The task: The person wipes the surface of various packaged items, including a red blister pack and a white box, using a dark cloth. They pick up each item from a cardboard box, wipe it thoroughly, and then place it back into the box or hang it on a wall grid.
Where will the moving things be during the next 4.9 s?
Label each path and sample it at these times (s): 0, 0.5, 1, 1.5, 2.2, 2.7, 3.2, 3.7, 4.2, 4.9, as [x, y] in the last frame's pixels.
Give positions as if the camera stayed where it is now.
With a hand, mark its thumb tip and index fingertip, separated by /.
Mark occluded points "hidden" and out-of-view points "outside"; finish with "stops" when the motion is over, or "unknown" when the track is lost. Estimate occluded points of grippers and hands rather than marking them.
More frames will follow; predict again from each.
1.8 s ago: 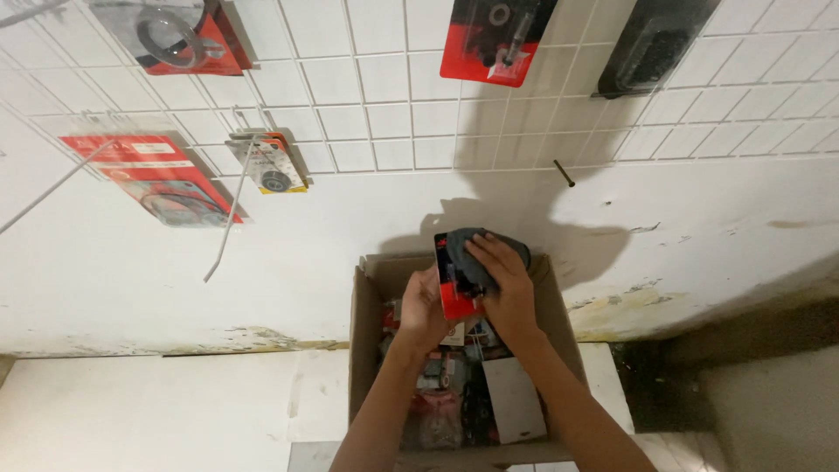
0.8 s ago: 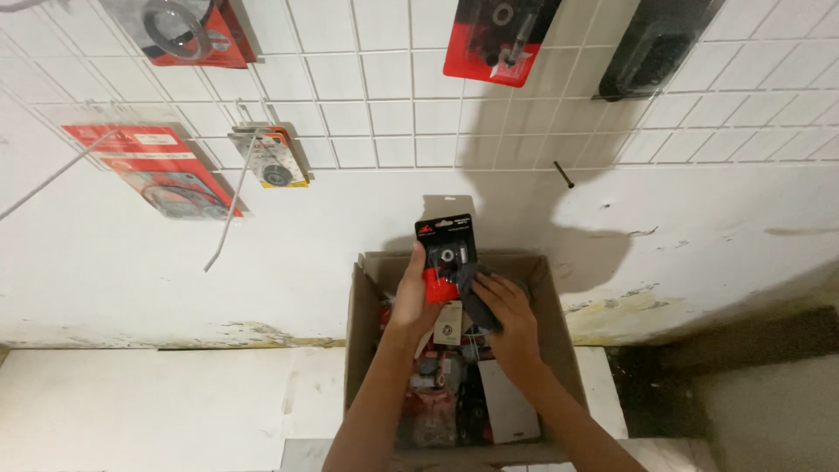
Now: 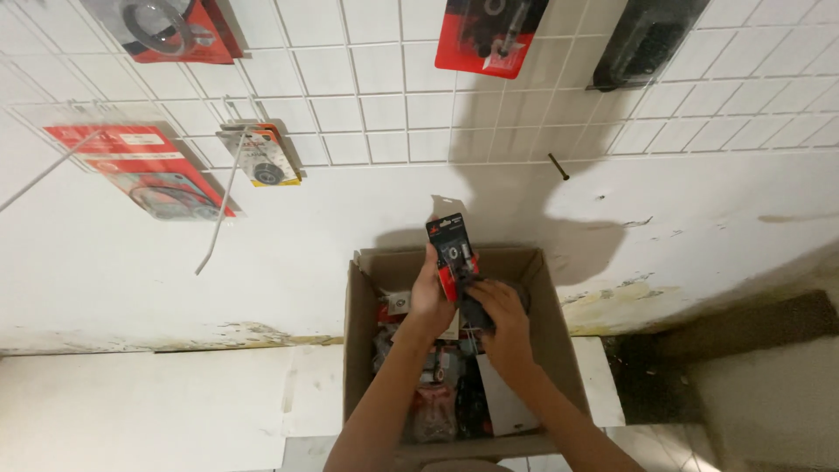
red and black blister pack: [454, 257] [461, 261] [461, 263] [474, 277] [466, 269] [463, 277] [450, 255] [466, 270] [451, 263] [459, 269]
dark grey and yellow cloth: [488, 305] [472, 283] [482, 281] [507, 255] [488, 255] [492, 314] [449, 300] [483, 248] [461, 274] [455, 290]
left hand: [420, 232]/[464, 237] [427, 245]/[460, 238] [430, 241]/[463, 242] [449, 251]/[480, 258] [434, 252]/[468, 255] [451, 262]/[443, 250] [426, 263]/[457, 248] [444, 271]/[461, 254] [432, 259]/[451, 246] [436, 267]/[455, 263]
right hand: [480, 309]/[465, 286] [470, 290]/[448, 271] [486, 295]/[459, 269] [505, 279]/[479, 245] [495, 274]/[472, 242] [472, 288]/[485, 277] [451, 317]/[445, 282] [465, 272]/[461, 239] [447, 294]/[464, 248] [443, 306]/[457, 262]

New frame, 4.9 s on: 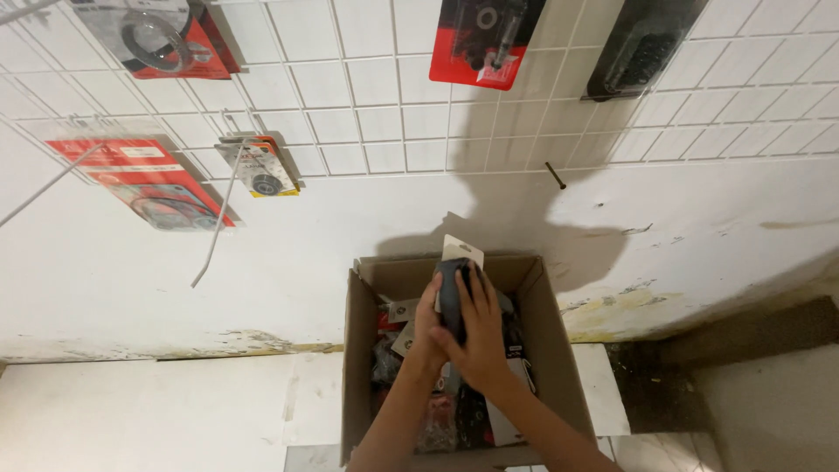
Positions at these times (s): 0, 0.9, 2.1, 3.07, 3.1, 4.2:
red and black blister pack: [459, 277] [464, 296] [455, 286] [461, 285] [460, 285] [453, 297]
dark grey and yellow cloth: [455, 299] [478, 260] [451, 320] [444, 303] [444, 304] [489, 272]
left hand: [436, 276]/[455, 271] [437, 282]/[459, 279] [442, 304]/[448, 293] [445, 298]/[447, 284] [447, 302]/[448, 293] [432, 281]/[444, 289]
right hand: [443, 315]/[456, 271] [468, 285]/[459, 254] [465, 335]/[448, 310] [435, 331]/[425, 308] [441, 325]/[431, 301] [478, 300]/[474, 275]

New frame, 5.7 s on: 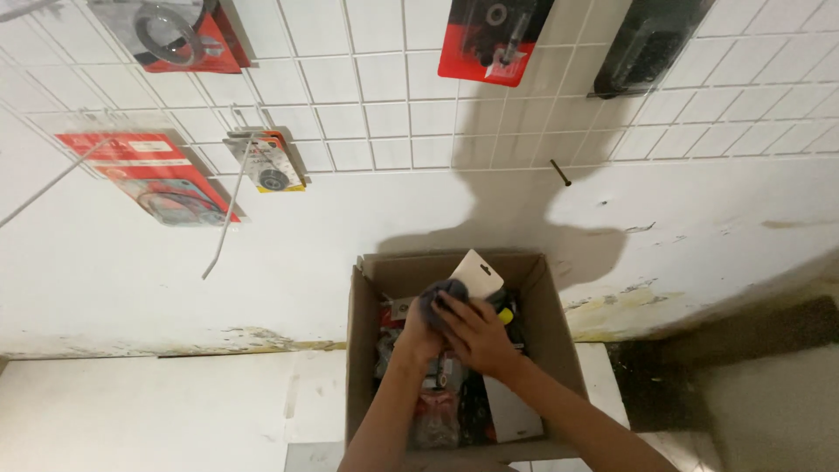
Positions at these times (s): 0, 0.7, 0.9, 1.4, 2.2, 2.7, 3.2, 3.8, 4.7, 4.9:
red and black blister pack: [467, 288] [465, 294] [469, 286] [459, 294] [433, 277] [463, 267] [500, 184] [550, 91] [524, 55] [520, 32]
dark grey and yellow cloth: [448, 303] [460, 280] [448, 296] [485, 268] [478, 317] [464, 376] [464, 376] hidden hidden hidden
left hand: [438, 292]/[448, 290] [445, 290]/[447, 287] [446, 292]/[456, 286] [450, 296]/[457, 285] [426, 283]/[429, 259] [465, 274]/[471, 241] [457, 222]/[482, 196] [513, 152]/[567, 98] [496, 98]/[535, 15] [491, 60]/outside
right hand: [448, 325]/[440, 299] [459, 302]/[450, 279] [453, 311]/[445, 284] [472, 296]/[467, 271] [481, 336]/[470, 320] [473, 284]/[473, 261] [564, 224]/[564, 194] [675, 165]/[816, 83] [624, 100]/[681, 19] [605, 73]/outside

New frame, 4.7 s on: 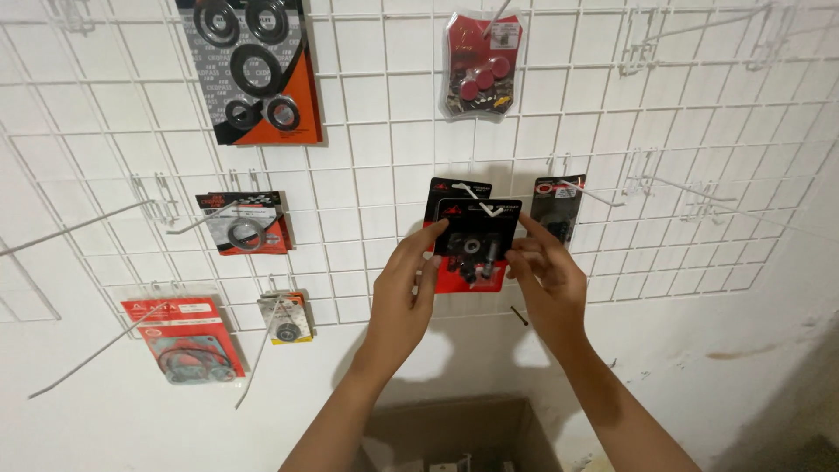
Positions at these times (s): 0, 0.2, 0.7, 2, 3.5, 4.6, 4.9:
red and black blister pack: [473, 245] [468, 232] [457, 223] [463, 226] hidden hidden hidden
small white and yellow bearing pack: [443, 468] [443, 468] [443, 468] [443, 468] [443, 465] [430, 447] [428, 444]
left hand: [435, 257]/[445, 221] [433, 241]/[440, 205] [427, 233]/[432, 199] outside outside [413, 458]/outside [411, 454]/[429, 471]
right hand: [513, 257]/[526, 218] [502, 245]/[511, 207] [488, 237]/[496, 201] outside outside/[452, 454] outside outside

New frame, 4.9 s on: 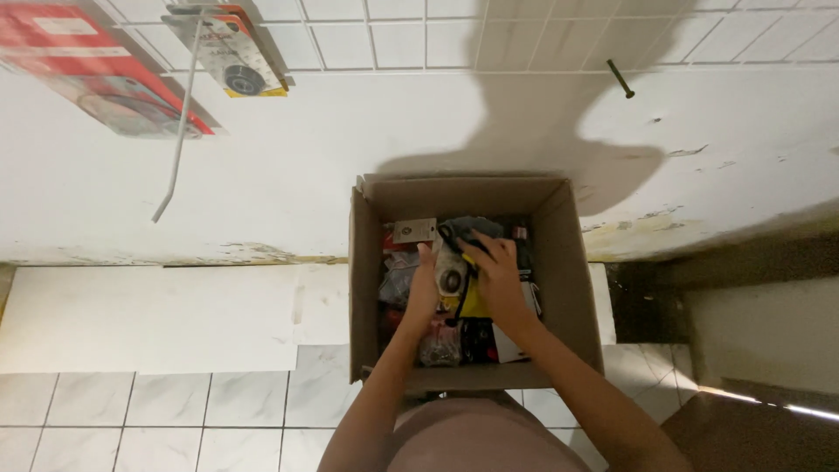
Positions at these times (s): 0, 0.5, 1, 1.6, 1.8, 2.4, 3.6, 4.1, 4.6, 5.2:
dark grey and yellow cloth: [471, 260] [475, 256] [468, 259] [466, 249] [468, 268] [495, 252] [469, 267] [459, 273] [459, 271] [461, 266]
small white and yellow bearing pack: [450, 275] [450, 276] [448, 274] [448, 273] [437, 260] [444, 270] [455, 259] [456, 260] [456, 259] [447, 268]
left hand: [417, 231]/[435, 236] [422, 229]/[434, 231] [427, 240]/[439, 246] [417, 220]/[427, 226] [398, 241]/[417, 245] [443, 240]/[426, 244] [450, 246]/[460, 249] [446, 243]/[457, 248] [446, 261]/[448, 252] [419, 237]/[447, 244]
right hand: [478, 258]/[451, 250] [479, 263]/[453, 248] [481, 263]/[452, 245] [473, 259]/[452, 252] [488, 247]/[476, 234] [488, 249]/[521, 224] [473, 285]/[463, 247] [467, 293]/[447, 260] [468, 289]/[446, 256] [471, 285]/[447, 256]

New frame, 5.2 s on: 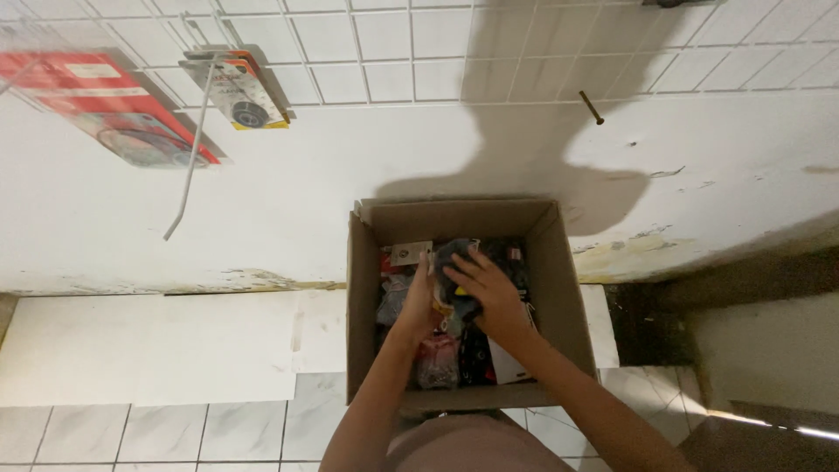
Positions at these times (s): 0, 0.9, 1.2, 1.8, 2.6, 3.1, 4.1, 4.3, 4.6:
dark grey and yellow cloth: [456, 281] [442, 304] [442, 296] [466, 294] [475, 267] [474, 270] [458, 280] [462, 274] [470, 268]
small white and yellow bearing pack: [443, 283] [441, 262] [439, 260] [434, 259] [458, 276] stops
left hand: [416, 253]/[443, 260] [404, 249]/[441, 258] [409, 243]/[443, 253] [416, 251]/[442, 250] [451, 244]/[456, 254] [443, 253]/[439, 260] [430, 256]/[455, 263] [424, 261]/[448, 265] [451, 245]/[451, 262]
right hand: [466, 299]/[442, 270] [437, 319]/[425, 295] [434, 322]/[424, 292] [467, 306]/[447, 284] [483, 289]/[468, 246] [475, 294]/[461, 251] [467, 305]/[445, 262] [473, 303]/[448, 258] [476, 298]/[458, 250]

